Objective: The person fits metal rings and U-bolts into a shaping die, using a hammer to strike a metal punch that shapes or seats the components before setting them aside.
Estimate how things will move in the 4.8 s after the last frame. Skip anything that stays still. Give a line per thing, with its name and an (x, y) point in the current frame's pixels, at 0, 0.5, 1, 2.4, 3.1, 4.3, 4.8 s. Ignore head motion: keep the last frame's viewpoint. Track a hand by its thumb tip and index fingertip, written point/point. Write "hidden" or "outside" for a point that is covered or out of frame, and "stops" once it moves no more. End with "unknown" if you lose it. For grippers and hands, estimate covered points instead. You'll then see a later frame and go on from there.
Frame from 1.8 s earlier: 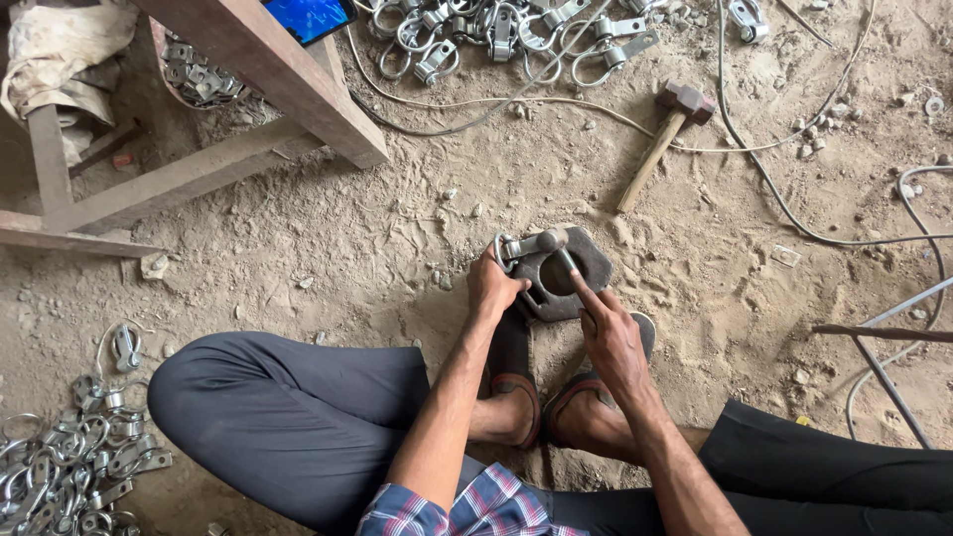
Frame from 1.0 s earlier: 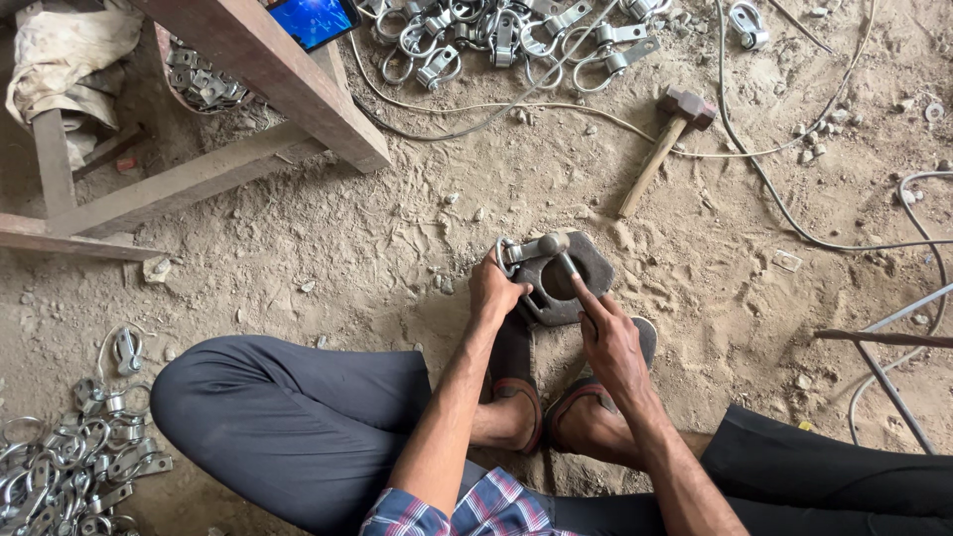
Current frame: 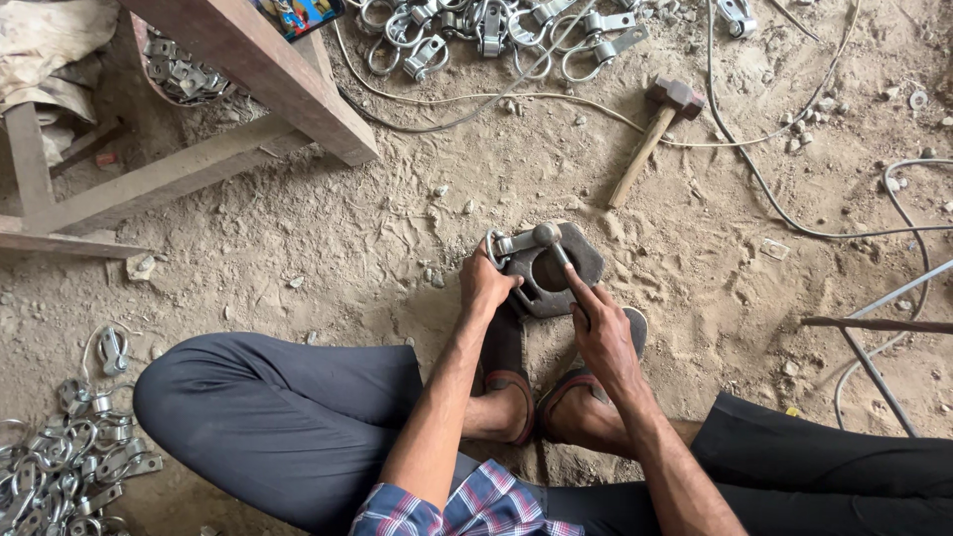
left hand: (524, 277)/(496, 243) (523, 278)/(496, 243) (520, 255)/(501, 256) (510, 245)/(503, 245) stops

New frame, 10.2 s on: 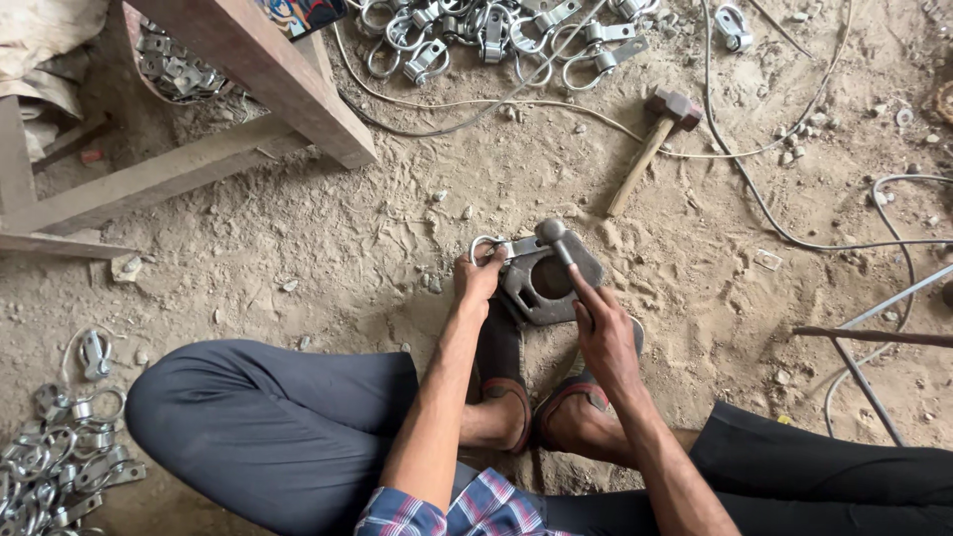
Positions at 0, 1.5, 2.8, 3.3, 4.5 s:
small ball-peen hammer: (566, 256) (564, 256) (571, 249) (561, 255) (591, 243)
silver ring with folded metal strap: (505, 250) (501, 244) (504, 244) (503, 242) (527, 224)
left hand: (504, 249)/(500, 242) (501, 247)/(494, 240) (500, 245)/(496, 236) (504, 242)/(499, 238) (513, 234)/(522, 203)
right hand: (575, 305)/(575, 267) (571, 306)/(572, 263) (576, 296)/(578, 261) (568, 302)/(571, 262) (593, 285)/(599, 252)

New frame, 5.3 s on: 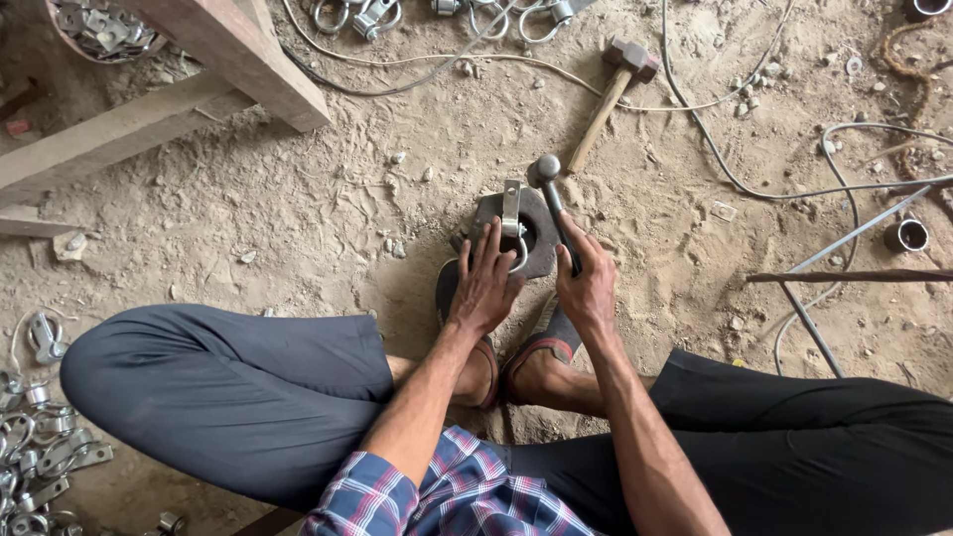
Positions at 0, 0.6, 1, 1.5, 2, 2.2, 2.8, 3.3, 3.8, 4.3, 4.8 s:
small ball-peen hammer: (555, 204) (556, 199) (565, 188) (541, 200) (565, 207) (567, 208) (558, 225) stops
silver ring with folded metal strap: (511, 226) (516, 218) (516, 214) (488, 213) (516, 220) (518, 218) (516, 226) stops
left hand: (521, 273)/(511, 253) (528, 254)/(506, 231) (518, 259)/(484, 203) (491, 250)/(453, 194) (530, 272)/(481, 198) (532, 282)/(487, 198) (523, 289)/(481, 206) stops
right hand: (560, 248)/(567, 214) (563, 246)/(568, 207) (569, 239)/(572, 203) (546, 246)/(552, 204) (569, 255)/(568, 222) (573, 257)/(577, 220) (562, 267)/(574, 221) stops

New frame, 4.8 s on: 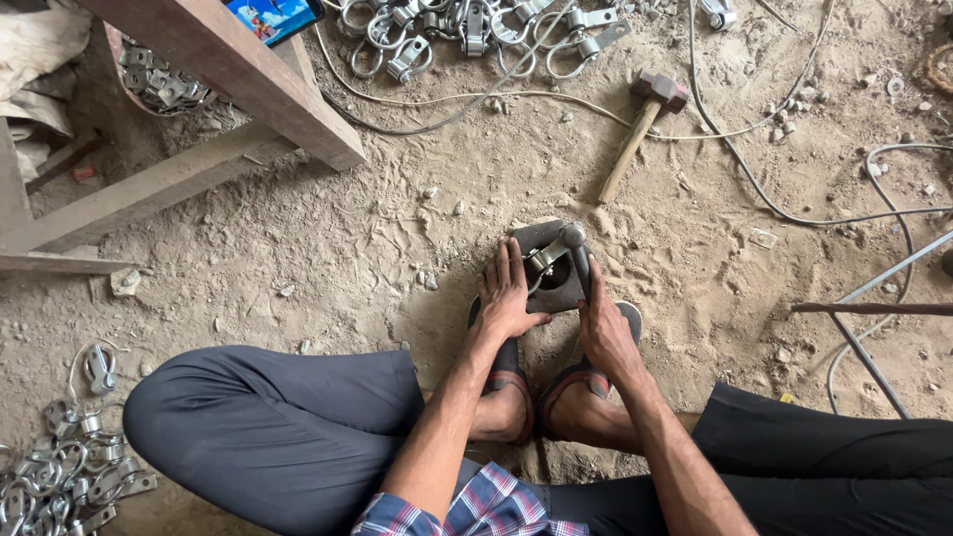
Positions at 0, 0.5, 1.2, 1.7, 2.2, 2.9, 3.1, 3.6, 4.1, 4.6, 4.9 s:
small ball-peen hammer: (581, 264) (581, 263) (579, 262) (585, 263) (583, 260) (587, 258) (586, 250) (584, 253) (595, 251) (586, 273) (591, 286)
left hand: (551, 320)/(509, 240) (549, 321)/(508, 240) (550, 320)/(508, 238) (550, 319)/(511, 237) (551, 317)/(509, 235) (555, 312)/(507, 234) (554, 312)/(507, 234) (552, 314)/(502, 237) (556, 305)/(502, 237) (538, 286)/(514, 244) (525, 274)/(509, 249)
right hand: (581, 306)/(598, 257) (581, 304)/(598, 255) (582, 305)/(598, 256) (584, 303)/(602, 255) (582, 294)/(601, 252) (584, 288)/(599, 254) (589, 280)/(600, 252) (589, 286)/(599, 251) (594, 293)/(602, 256) (594, 305)/(597, 270) (596, 316)/(600, 280)

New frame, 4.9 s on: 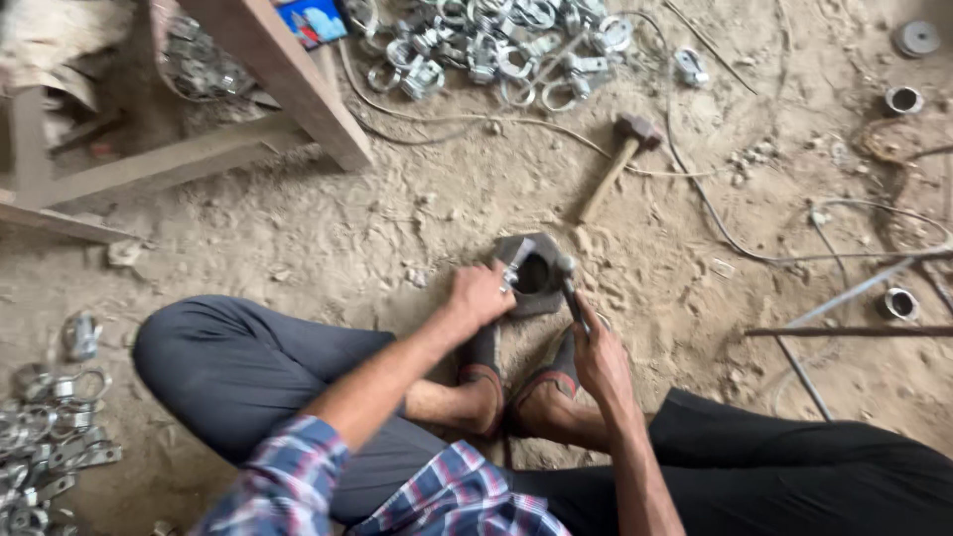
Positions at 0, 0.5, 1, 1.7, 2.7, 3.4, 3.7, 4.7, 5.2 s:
small ball-peen hammer: (570, 295) (578, 303) (618, 299) (630, 287) (593, 301) (550, 274) (550, 274) (572, 284) (562, 296)
silver ring with folded metal strap: hidden hidden hidden hidden hidden (425, 259) (562, 293) (518, 293) (530, 295)
left hand: (507, 290)/(492, 267) (494, 72)/(506, 24) (310, 204)/(296, 156) (189, 404)/(157, 406) (169, 431)/(136, 426) (411, 283)/(419, 253) (550, 312)/(550, 285) (506, 315)/(512, 294) (513, 317)/(506, 296)
right hand: (574, 326)/(578, 293) (588, 332)/(588, 300) (632, 318)/(634, 293) (639, 311)/(641, 277) (613, 335)/(603, 293) (541, 319)/(545, 277) (571, 305)/(565, 288) (558, 336)/(571, 284) (572, 348)/(578, 307)

